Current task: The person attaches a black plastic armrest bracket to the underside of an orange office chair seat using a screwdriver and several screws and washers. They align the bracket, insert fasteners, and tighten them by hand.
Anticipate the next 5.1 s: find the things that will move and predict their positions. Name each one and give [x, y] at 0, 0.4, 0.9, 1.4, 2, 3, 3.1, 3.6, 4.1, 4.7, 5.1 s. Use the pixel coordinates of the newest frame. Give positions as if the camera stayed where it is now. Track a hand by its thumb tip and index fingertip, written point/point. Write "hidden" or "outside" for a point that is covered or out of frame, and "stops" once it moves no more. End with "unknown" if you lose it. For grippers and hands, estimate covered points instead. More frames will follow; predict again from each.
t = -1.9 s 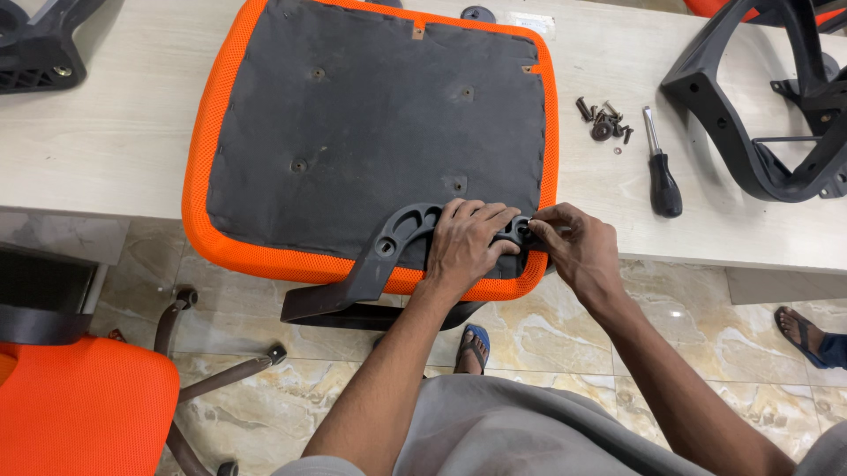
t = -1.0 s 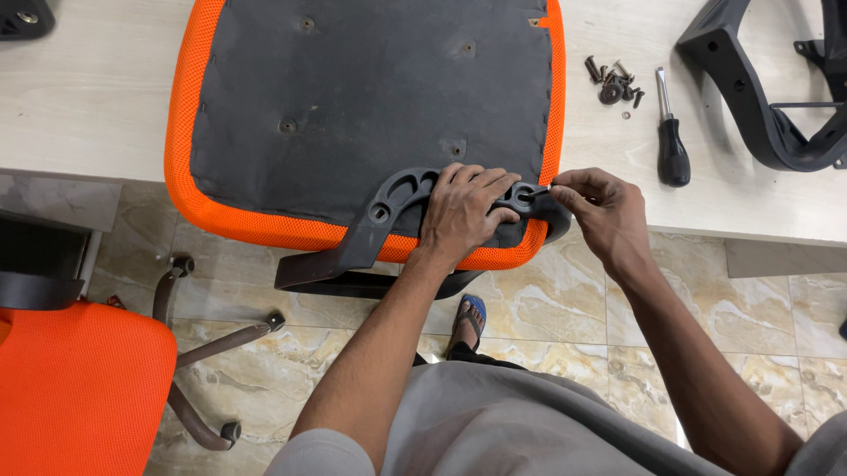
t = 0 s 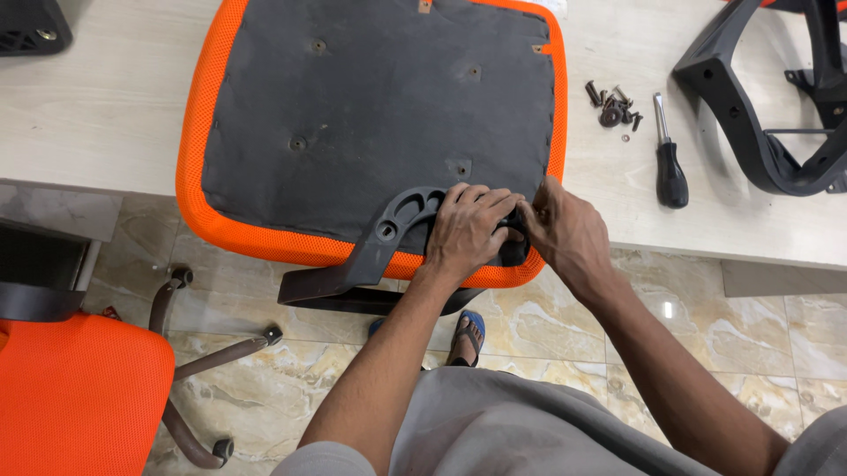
right hand: [521, 205]/[542, 213] [520, 205]/[542, 227] [529, 219]/[534, 219] [515, 217]/[538, 214] [516, 221]/[535, 213] [535, 219]/[528, 208] [533, 215]/[534, 211] [522, 212]/[537, 209] stops

